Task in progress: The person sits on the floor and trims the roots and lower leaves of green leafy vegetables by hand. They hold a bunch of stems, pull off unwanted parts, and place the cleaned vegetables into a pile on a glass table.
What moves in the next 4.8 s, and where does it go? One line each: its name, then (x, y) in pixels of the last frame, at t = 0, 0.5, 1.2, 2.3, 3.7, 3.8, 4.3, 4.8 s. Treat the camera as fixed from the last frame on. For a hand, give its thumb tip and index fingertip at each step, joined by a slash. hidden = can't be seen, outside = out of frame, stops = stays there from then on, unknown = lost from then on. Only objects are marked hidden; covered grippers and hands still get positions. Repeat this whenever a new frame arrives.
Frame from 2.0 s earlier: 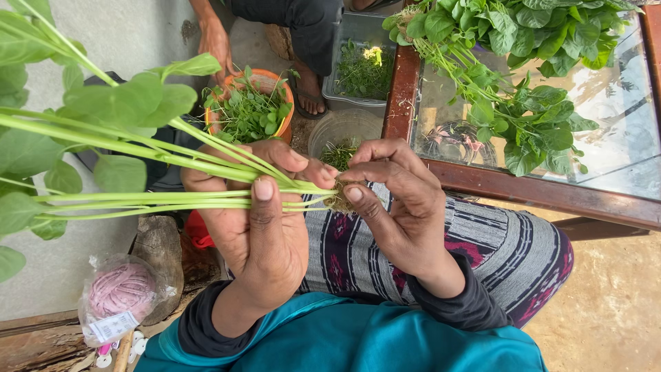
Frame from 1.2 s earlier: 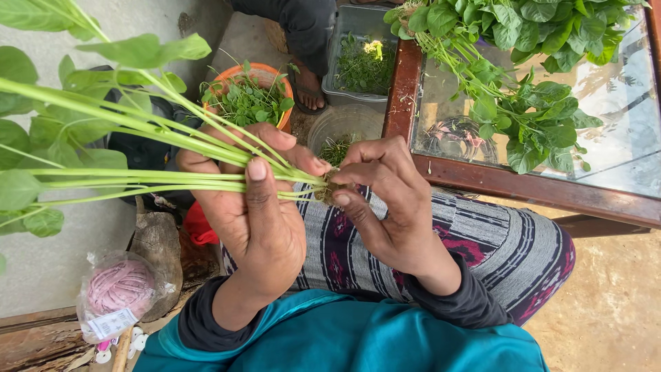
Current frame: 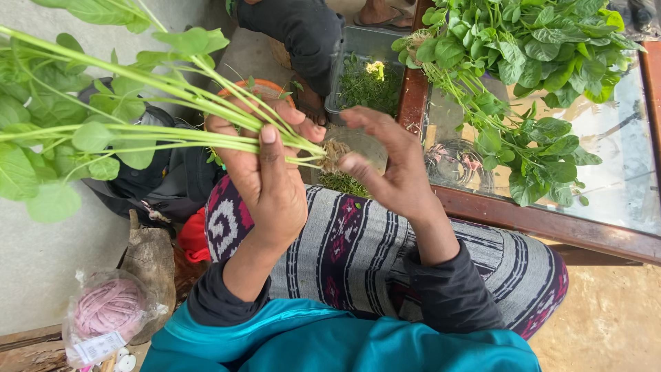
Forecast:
bunch of leafy greens with roots: (155, 109) (200, 69) (231, 76) (221, 78) (246, 24) (250, 33) (305, 35) (301, 26)
left hand: (269, 129)/(252, 103) (288, 53)/(293, 56) (323, 83)/(322, 86) (322, 82)/(329, 87) (310, 80)/(324, 77) (324, 91)/(335, 81) (344, 121)/(350, 111) (332, 103)/(341, 91)
right hand: (349, 160)/(355, 119) (317, 121)/(308, 108) (327, 142)/(326, 133) (315, 126)/(314, 103) (342, 80)/(343, 57) (340, 82)/(340, 63) (326, 92)/(326, 75) (331, 83)/(337, 63)

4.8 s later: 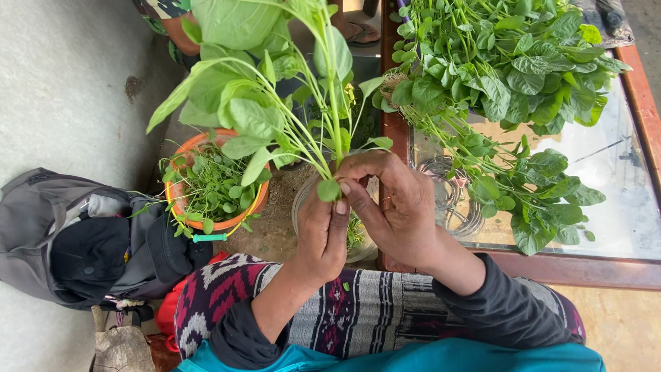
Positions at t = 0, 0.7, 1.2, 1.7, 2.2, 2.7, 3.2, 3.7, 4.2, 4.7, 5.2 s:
bunch of leafy greens with roots: (299, 119) (325, 118) (315, 110) (242, 120) (303, 116) (294, 119) (292, 125) (297, 107) (247, 112) (443, 66) (460, 48)
left hand: (345, 199)/(350, 179) (336, 193)/(340, 187) (324, 191)/(338, 178) (290, 194)/(299, 178) (333, 204)/(340, 198) (333, 202)/(330, 192) (340, 201)/(337, 196) (325, 187)/(323, 180) (304, 176)/(302, 145) (341, 187)/(312, 135) (333, 185)/(306, 139)
right hand: (344, 183)/(351, 169) (343, 181)/(357, 174) (415, 146)/(427, 148) (351, 216)/(341, 198) (346, 190)/(343, 184) (352, 192)/(360, 193) (341, 200)/(338, 173) (393, 161)/(395, 152) (315, 217)/(308, 179) (409, 107)/(410, 99) unknown

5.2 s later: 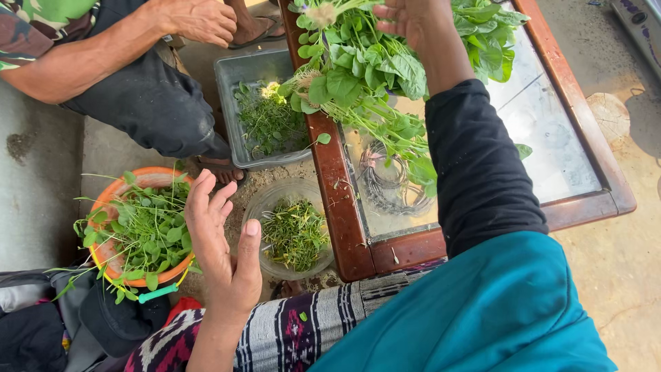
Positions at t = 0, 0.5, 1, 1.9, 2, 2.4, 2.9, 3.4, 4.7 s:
bunch of leafy greens with roots: (355, 32) (371, 12) (371, 12) hidden hidden hidden hidden hidden hidden
bunch of leafy greens with roots: (393, 134) (401, 132) (428, 112) (619, 125) (652, 121) outside hidden outside outside
left hand: (251, 219)/(208, 177) (268, 218)/(237, 180) (290, 211)/(277, 180) (356, 8)/outside outside outside (242, 124)/(261, 105) (227, 191)/(217, 158) (249, 213)/(244, 199)

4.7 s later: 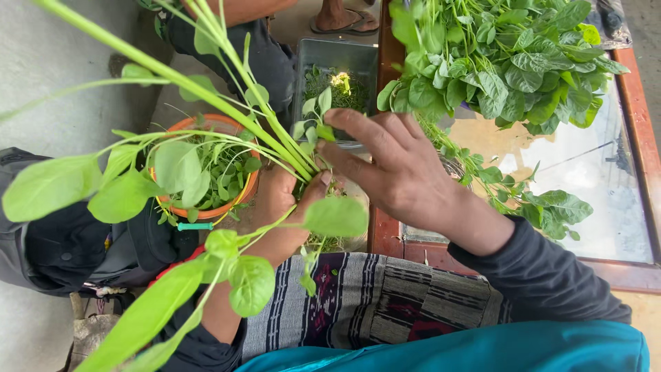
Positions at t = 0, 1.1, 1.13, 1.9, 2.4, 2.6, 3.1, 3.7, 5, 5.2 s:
bunch of leafy greens with roots: (207, 129) (189, 136) (189, 136) (221, 117) (224, 113) (216, 111) (268, 109) (140, 153) (214, 136) (217, 139)
left hand: (328, 174)/(326, 162) (329, 173)/(328, 173) (328, 171)/(327, 171) (338, 195)/(320, 156) (332, 187)/(313, 152) (334, 186)/(317, 151) (358, 188)/(345, 165) (298, 155)/(299, 114) (330, 189)/(332, 183) (331, 187)/(331, 178)
right hand: (360, 164)/(331, 151) (369, 166)/(366, 168) (373, 161)/(368, 163) (353, 171)/(352, 171) (352, 191)/(342, 177) (352, 185)/(348, 180) (264, 124)/(260, 123) (328, 157)/(317, 159) (355, 201)/(350, 189) (353, 206)/(351, 187)

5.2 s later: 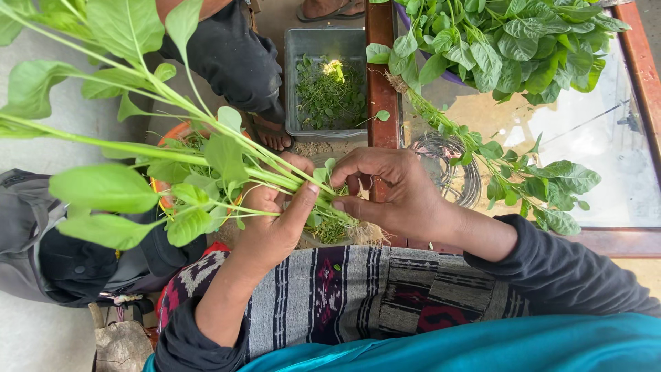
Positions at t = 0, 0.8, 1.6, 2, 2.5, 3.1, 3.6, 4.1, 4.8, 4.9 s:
bunch of leafy greens with roots: (191, 150) (207, 142) (191, 138) (188, 138) (159, 147) (187, 133) (186, 124) (162, 127) (169, 127) (173, 126)
left hand: (316, 186)/(315, 176) (316, 189)/(314, 178) (285, 170)/(287, 161) (287, 169)/(291, 165) (279, 157)/(279, 152) (326, 228)/(283, 123) (323, 194)/(295, 158) (304, 192)/(274, 162) (310, 196)/(281, 171) (309, 197)/(281, 172)
right hand: (340, 204)/(336, 184) (345, 190)/(337, 183) (365, 211)/(336, 204) (355, 200)/(348, 201) (306, 207)/(300, 191) (331, 187)/(320, 178) (344, 178)/(332, 163) (348, 200)/(341, 187) (360, 204)/(322, 190) (356, 191)/(326, 179)

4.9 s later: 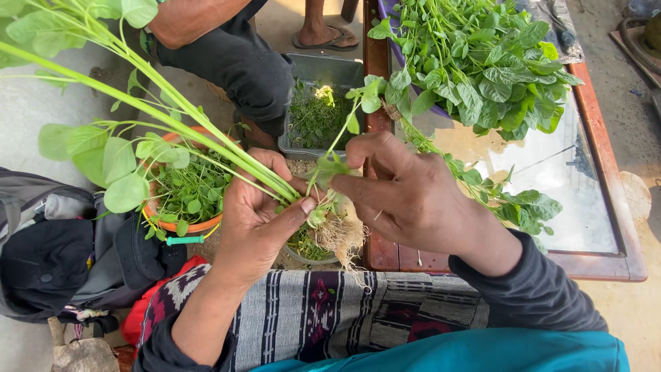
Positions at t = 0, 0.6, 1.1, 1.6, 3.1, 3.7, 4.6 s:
bunch of leafy greens with roots: (191, 124) (197, 121) (194, 126) (228, 122) (214, 142) (212, 156) (218, 160)
left hand: (313, 202)/(288, 177) (321, 207)/(289, 179) (322, 206)/(287, 186) (344, 180)/(327, 175) (334, 195)/(317, 180) (332, 197)/(313, 188) (327, 198)/(311, 187)
right hand: (359, 200)/(334, 185) (349, 202)/(331, 189) (344, 186)/(336, 191) (292, 150)/(290, 153) (347, 218)/(350, 206) (354, 201)/(357, 192) (358, 193)/(350, 176)

